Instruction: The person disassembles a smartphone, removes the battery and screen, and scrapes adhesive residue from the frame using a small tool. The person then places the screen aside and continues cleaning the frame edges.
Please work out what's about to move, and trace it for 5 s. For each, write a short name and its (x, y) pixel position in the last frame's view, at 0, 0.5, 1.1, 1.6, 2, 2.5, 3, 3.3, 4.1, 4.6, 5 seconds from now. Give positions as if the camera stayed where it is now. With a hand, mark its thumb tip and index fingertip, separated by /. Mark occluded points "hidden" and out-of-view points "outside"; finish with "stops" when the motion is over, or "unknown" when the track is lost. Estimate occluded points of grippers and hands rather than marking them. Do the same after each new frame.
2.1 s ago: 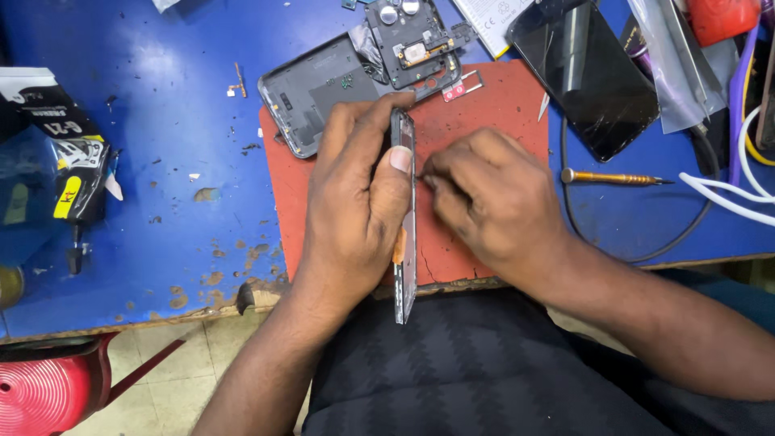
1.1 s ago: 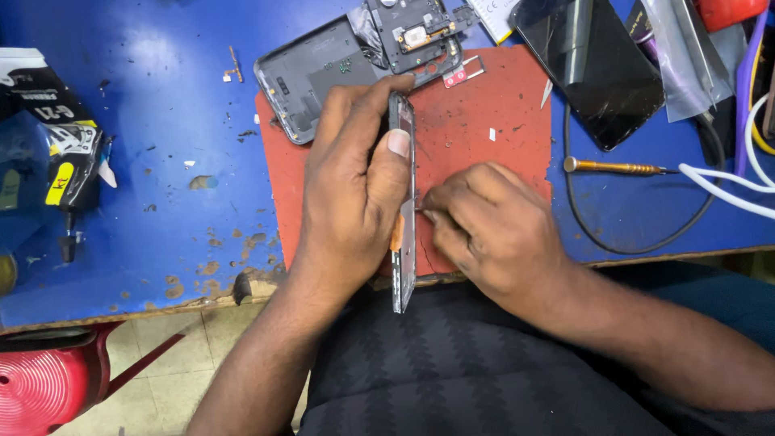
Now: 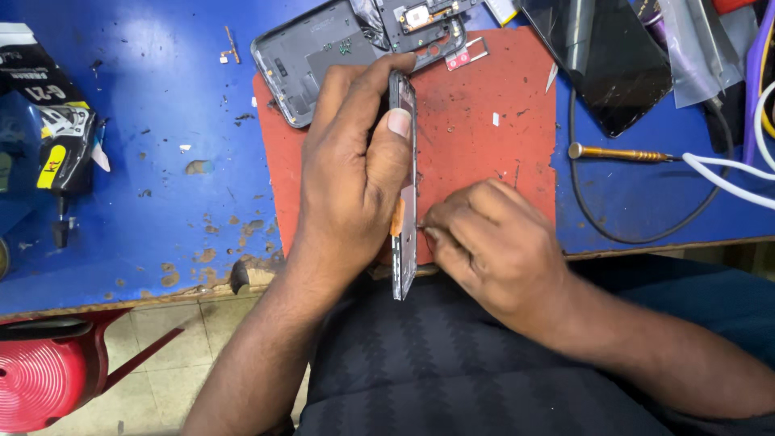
small metal scraper blade: (421, 228) (423, 201) (419, 222) (418, 254) (419, 269) (425, 106) hidden hidden (427, 110) (425, 143) (423, 168)
right hand: (436, 236)/(435, 217) (440, 211)/(439, 196) (433, 232)/(430, 217) (432, 269)/(428, 243) (433, 278)/(431, 262) (444, 113)/(440, 94) (439, 132)/(438, 111) (445, 121)/(445, 102) (439, 120)/(440, 104) (438, 153)/(437, 131) (434, 178)/(435, 157)

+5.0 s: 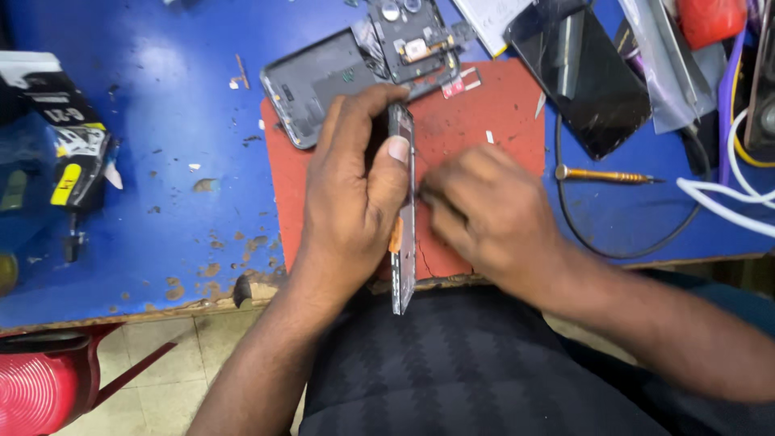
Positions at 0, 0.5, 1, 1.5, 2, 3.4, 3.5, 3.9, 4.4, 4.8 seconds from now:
smartphone mid-frame: (403, 211) (403, 210) (399, 212) (397, 206) (395, 206) (402, 221) (404, 229) (434, 244) (474, 231) (458, 213)
small metal scraper blade: (421, 194) (419, 223) (416, 217) (414, 237) hidden (440, 230) (429, 230) (438, 213) (461, 210) (414, 185)
left hand: (396, 141)/(397, 98) (393, 143)/(394, 101) (388, 143)/(389, 99) (387, 140)/(387, 102) (386, 142)/(385, 101) (383, 148)/(375, 100) (376, 162)/(371, 107) (378, 237)/(370, 171) (421, 294)/(401, 135) (415, 259)/(393, 135)
right hand: (432, 202)/(433, 183) (429, 227)/(426, 209) (431, 229)/(430, 217) (430, 249)/(426, 234) (424, 281)/(420, 263) (459, 230)/(454, 224) (448, 230)/(442, 221) (455, 215)/(446, 208) (479, 206)/(470, 198) (434, 191)/(433, 171)

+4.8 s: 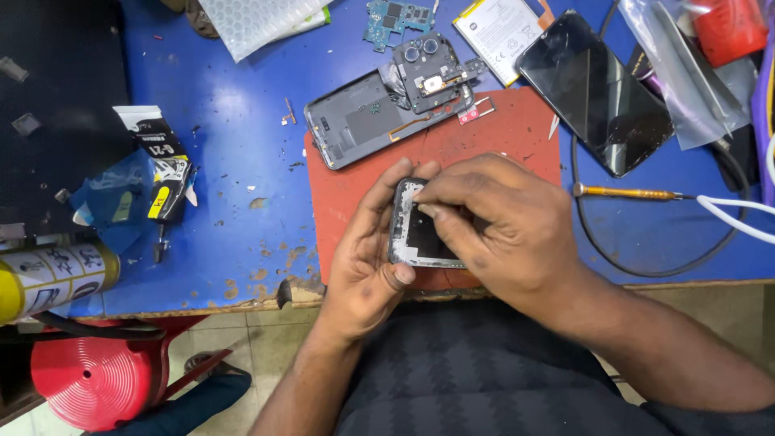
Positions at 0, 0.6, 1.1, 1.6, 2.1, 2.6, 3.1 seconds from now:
small metal scraper blade: (418, 206) (409, 207) (406, 207) (407, 205) (410, 191) (424, 192) (413, 197)
right hand: (436, 211)/(433, 193) (424, 209)/(422, 189) (422, 208)/(418, 188) (421, 208)/(419, 188) (421, 195)/(425, 176) (437, 190)/(439, 176) (428, 200)/(427, 182)

